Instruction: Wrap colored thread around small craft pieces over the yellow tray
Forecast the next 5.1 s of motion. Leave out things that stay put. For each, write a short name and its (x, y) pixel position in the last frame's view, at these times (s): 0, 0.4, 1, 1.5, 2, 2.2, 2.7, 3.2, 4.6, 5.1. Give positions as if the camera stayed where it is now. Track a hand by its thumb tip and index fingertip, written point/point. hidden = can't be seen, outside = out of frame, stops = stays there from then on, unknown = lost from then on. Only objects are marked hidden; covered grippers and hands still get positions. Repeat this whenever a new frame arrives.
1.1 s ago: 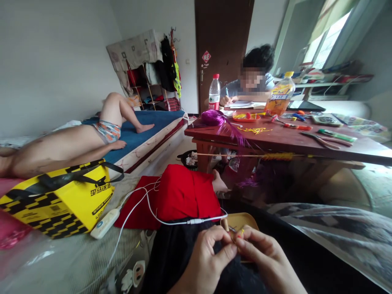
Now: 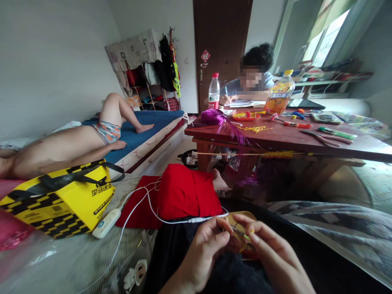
small yellow craft piece: (251, 230) (260, 223) (247, 232) (240, 238) (242, 238) (241, 237) (241, 243) (238, 234) (235, 216) (239, 222)
thin dark wire: (236, 232) (242, 230) (239, 236) (234, 223) (240, 224) (242, 224) (237, 230) hidden hidden hidden
left hand: (230, 233)/(232, 236) (241, 244)/(239, 254) (239, 245)/(242, 257) (239, 240)/(236, 250) (241, 248)/(241, 260) (237, 241)/(240, 251) (240, 245)/(235, 250) (230, 245)/(231, 243) (237, 237)/(241, 244) (239, 222)/(235, 226)
right hand: (250, 235)/(247, 240) (259, 227)/(257, 232) (244, 234)/(240, 237) (243, 241)/(242, 245) (240, 241)/(239, 253) (240, 242)/(239, 251) (249, 243)/(245, 230) (252, 269)/(229, 246) (229, 210)/(233, 222) (252, 236)/(239, 232)

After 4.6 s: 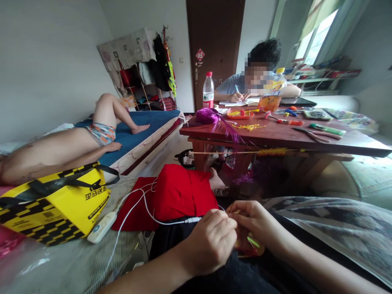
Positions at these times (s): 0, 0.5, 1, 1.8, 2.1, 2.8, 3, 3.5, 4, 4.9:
small yellow craft piece: (229, 216) (233, 221) (232, 218) (231, 215) (235, 219) (237, 221) (235, 220) (236, 218) (239, 215) (236, 214)
left hand: (231, 237)/(235, 243) (233, 221)/(229, 225) (229, 226)/(236, 235) (237, 219)/(237, 226) (241, 224)/(238, 229) (243, 223)/(235, 228) (245, 227)/(241, 232) (241, 225)/(238, 229) (231, 229)/(241, 237) (234, 237)/(243, 243)
right hand: (223, 210)/(227, 221) (245, 235)/(233, 232) (231, 216)/(232, 226) (244, 227)/(227, 223) (244, 228)/(235, 233) (250, 239)/(233, 235) (244, 221)/(235, 227) (245, 228)/(230, 226) (230, 210)/(235, 223) (231, 211)/(234, 224)

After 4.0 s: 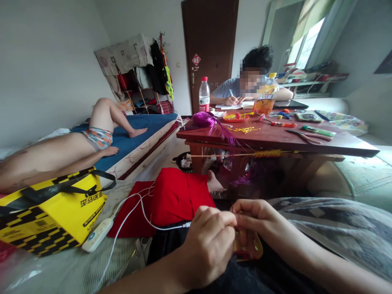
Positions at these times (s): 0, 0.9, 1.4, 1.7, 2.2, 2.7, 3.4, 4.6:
small yellow craft piece: (235, 219) (233, 218) (234, 234) (235, 229) (234, 243) (235, 233) (230, 236) (227, 238)
left hand: (228, 233)/(238, 241) (230, 241)/(239, 247) (238, 241)/(236, 246) (231, 249)/(239, 255) (241, 255)/(238, 256) (231, 251)/(236, 257) (225, 239)/(232, 247) (225, 245)/(231, 255)

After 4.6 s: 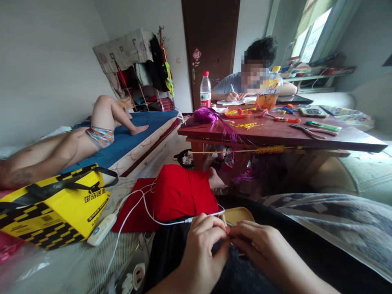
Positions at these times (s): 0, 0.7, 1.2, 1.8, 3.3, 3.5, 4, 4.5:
small yellow craft piece: (228, 233) (232, 237) (231, 236) (230, 237) (232, 239) (233, 238) (233, 242) (230, 242)
left hand: (227, 239)/(233, 248) (223, 240)/(228, 241) (226, 240)/(229, 242) (226, 239)/(227, 240) (231, 242)/(229, 240) (232, 239)/(230, 245) (234, 248)/(231, 244) (229, 246)/(229, 245)
right hand: (233, 237)/(227, 243) (233, 239)/(233, 251) (230, 242)/(231, 253) (234, 243)/(229, 245) (243, 240)/(234, 237) (243, 239)/(234, 237) (244, 242)/(233, 241) (240, 246)/(230, 243)

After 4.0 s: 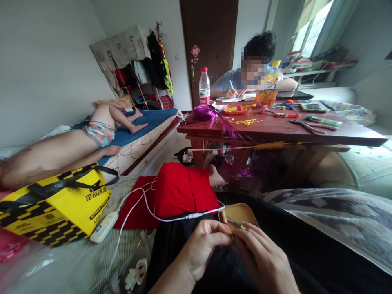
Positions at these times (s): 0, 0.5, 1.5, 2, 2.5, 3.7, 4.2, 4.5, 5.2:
small yellow craft piece: (232, 236) (229, 236) (227, 236) (229, 235) (230, 235) (229, 234) (230, 229) (234, 227) (234, 228)
left hand: (233, 242)/(231, 238) (228, 241)/(229, 239) (228, 236)/(225, 245) (227, 230)/(225, 247) (229, 234)/(226, 248) (227, 234)/(225, 245) (224, 229)/(227, 237) (239, 234)/(244, 240) (244, 239)/(242, 254)
right hand: (243, 236)/(233, 235) (239, 241)/(229, 238) (239, 240)/(226, 241) (230, 240)/(229, 251) (231, 240)/(228, 247) (229, 236)/(231, 249) (231, 229)/(234, 245) (234, 226)/(233, 235) (237, 228)/(233, 234)

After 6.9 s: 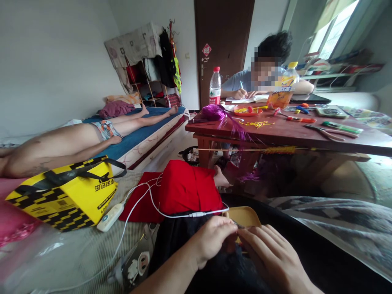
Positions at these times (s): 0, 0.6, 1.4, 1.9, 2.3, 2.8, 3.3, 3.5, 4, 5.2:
small yellow craft piece: (238, 234) (237, 235) (240, 232) (241, 234) (241, 229) (240, 232) (239, 232) (238, 234) (239, 218) (238, 223)
left hand: (239, 226)/(236, 240) (235, 225)/(235, 242) (241, 226)/(237, 242) (245, 226)/(238, 242) (243, 225)/(235, 236) (240, 225)/(236, 242) (241, 223)/(238, 236) (240, 221)/(238, 234) (233, 210)/(230, 219) (229, 213)/(228, 225)
right hand: (250, 240)/(236, 235) (235, 235)/(240, 243) (239, 241)/(238, 247) (247, 239)/(241, 239) (245, 235)/(238, 237) (238, 235)/(242, 243) (239, 235)/(238, 238) (239, 233)/(239, 238) (252, 213)/(246, 210) (249, 218)/(245, 220)

